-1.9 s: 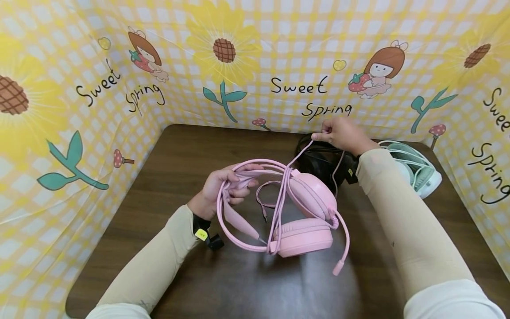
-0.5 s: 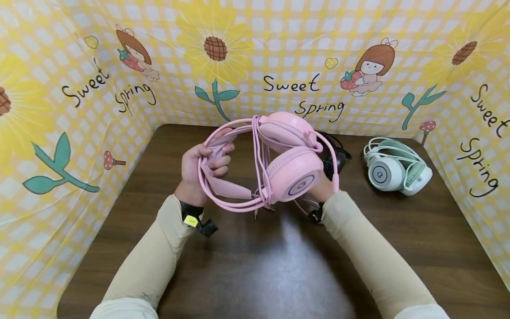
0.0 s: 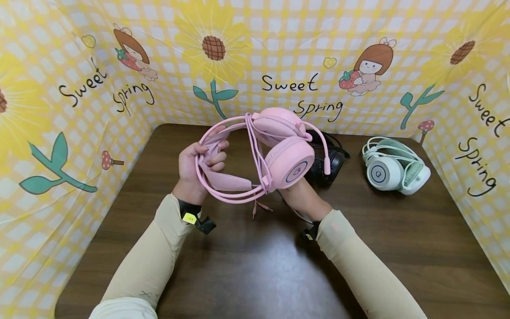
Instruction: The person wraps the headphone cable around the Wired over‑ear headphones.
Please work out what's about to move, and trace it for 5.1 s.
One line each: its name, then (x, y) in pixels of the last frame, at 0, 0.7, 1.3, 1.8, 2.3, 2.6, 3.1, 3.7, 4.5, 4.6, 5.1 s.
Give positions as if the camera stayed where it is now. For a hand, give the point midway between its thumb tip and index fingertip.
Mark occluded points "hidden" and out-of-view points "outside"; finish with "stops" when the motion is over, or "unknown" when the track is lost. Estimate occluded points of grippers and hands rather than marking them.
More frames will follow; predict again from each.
pink wired over-ear headphones: (260, 156) (256, 152) (245, 143) (243, 146) (240, 144) (241, 149) (246, 156) (251, 171) (251, 190) stops
left hand: (209, 139) (206, 137) (195, 134) (193, 134) (192, 135) (195, 138) (204, 143) (211, 153) (218, 165) stops
right hand: (265, 176) (258, 194) (259, 207) (266, 216) (274, 214) (278, 208) (280, 195) (284, 189) (304, 155) (298, 154) (313, 178)

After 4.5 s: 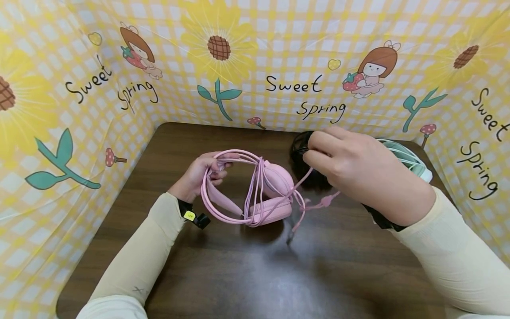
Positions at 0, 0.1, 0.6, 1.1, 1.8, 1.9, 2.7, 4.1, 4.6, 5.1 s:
pink wired over-ear headphones: (255, 190) (256, 190) (256, 190) (259, 202) (263, 209) (264, 210) (268, 211) (268, 190) (268, 178) (267, 173)
left hand: (222, 164) (223, 165) (222, 165) (226, 173) (231, 177) (232, 177) (233, 176) (222, 161) (219, 155) (220, 152)
right hand: (309, 156) (304, 154) (319, 178) (315, 150) (301, 124) (298, 124) (291, 132) unknown

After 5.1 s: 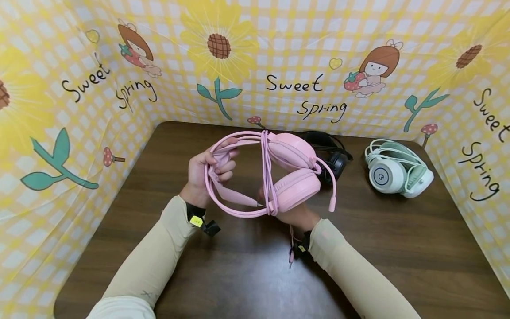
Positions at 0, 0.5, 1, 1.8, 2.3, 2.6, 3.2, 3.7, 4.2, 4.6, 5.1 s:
pink wired over-ear headphones: (267, 174) (264, 169) (258, 161) (253, 161) (250, 161) (252, 164) (255, 171) (259, 181) (260, 189) (262, 196) (263, 208)
left hand: (219, 152) (217, 149) (211, 144) (208, 145) (206, 145) (208, 148) (213, 152) (220, 159) (224, 165) (227, 169) (235, 176)
right hand: (254, 199) (253, 198) (247, 213) (260, 223) (270, 214) (273, 213) (279, 209) (277, 206) (274, 204) (272, 205) (269, 207)

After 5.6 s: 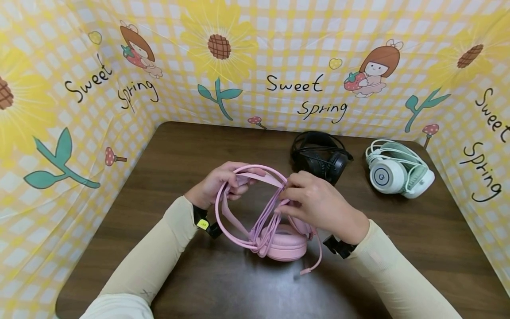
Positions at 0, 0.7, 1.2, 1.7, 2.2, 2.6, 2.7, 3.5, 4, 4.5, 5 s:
pink wired over-ear headphones: (267, 214) (268, 219) (265, 224) (262, 221) (262, 219) (260, 218) (259, 218) (256, 203) (255, 188) (251, 177) (244, 165)
left hand: (242, 180) (241, 186) (240, 189) (236, 183) (240, 177) (239, 173) (238, 172) (225, 162) (215, 159) (210, 160) (207, 152)
right hand: (271, 206) (266, 187) (263, 197) (265, 195) (266, 194) (265, 192) (264, 192) (265, 182) (267, 171) (263, 165) (255, 156)

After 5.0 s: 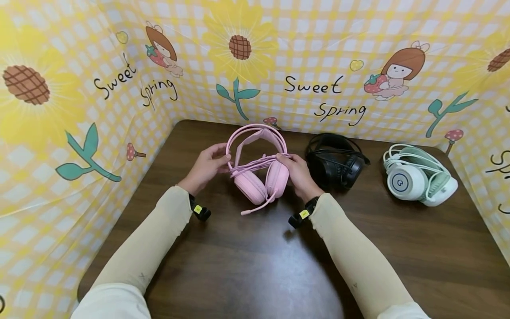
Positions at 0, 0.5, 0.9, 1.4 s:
pink wired over-ear headphones: (259, 165) (255, 157) stops
left hand: (223, 151) (223, 141) (225, 136) (225, 136)

